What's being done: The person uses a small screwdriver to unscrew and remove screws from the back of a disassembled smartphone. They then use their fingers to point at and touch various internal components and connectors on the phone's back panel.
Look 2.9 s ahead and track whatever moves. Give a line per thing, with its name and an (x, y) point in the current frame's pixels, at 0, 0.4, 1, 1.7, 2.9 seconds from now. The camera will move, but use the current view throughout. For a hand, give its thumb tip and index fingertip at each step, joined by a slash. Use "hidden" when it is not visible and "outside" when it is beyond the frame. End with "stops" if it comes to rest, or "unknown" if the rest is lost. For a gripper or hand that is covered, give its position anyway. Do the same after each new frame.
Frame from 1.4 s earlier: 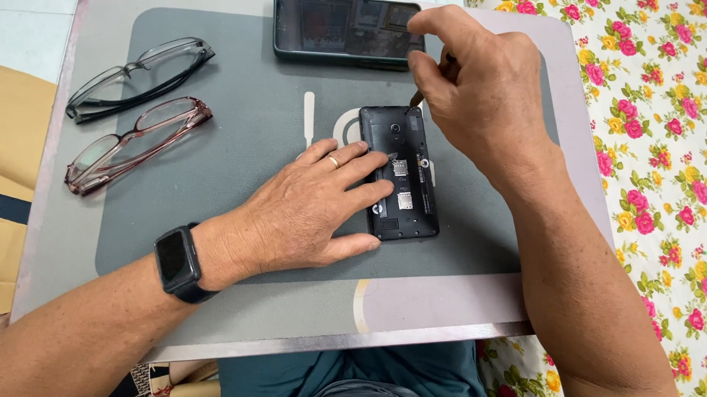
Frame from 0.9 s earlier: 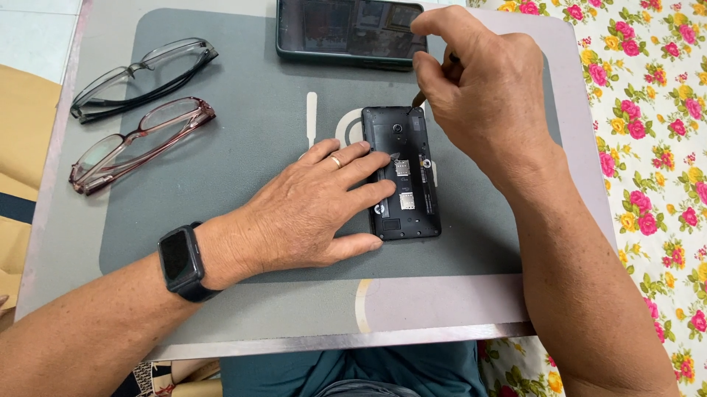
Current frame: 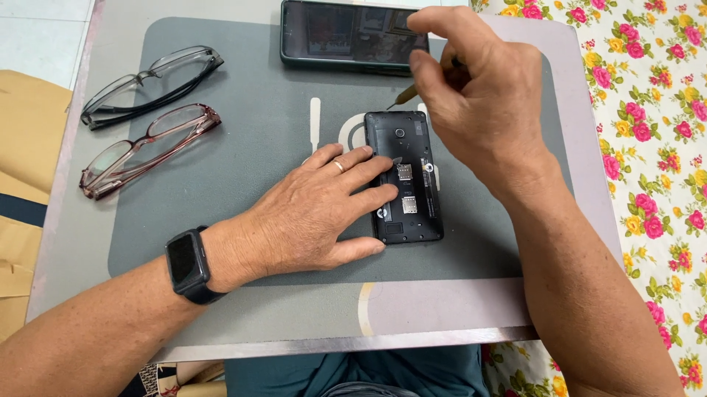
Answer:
small brass-colored screwdriver: (420, 86) (400, 93) (402, 91) (395, 65) (384, 69)
right hand: (421, 55)/(413, 33) (398, 72)/(391, 48) (400, 71)/(392, 48) (403, 59)/(372, 37) (389, 61)/(348, 30)

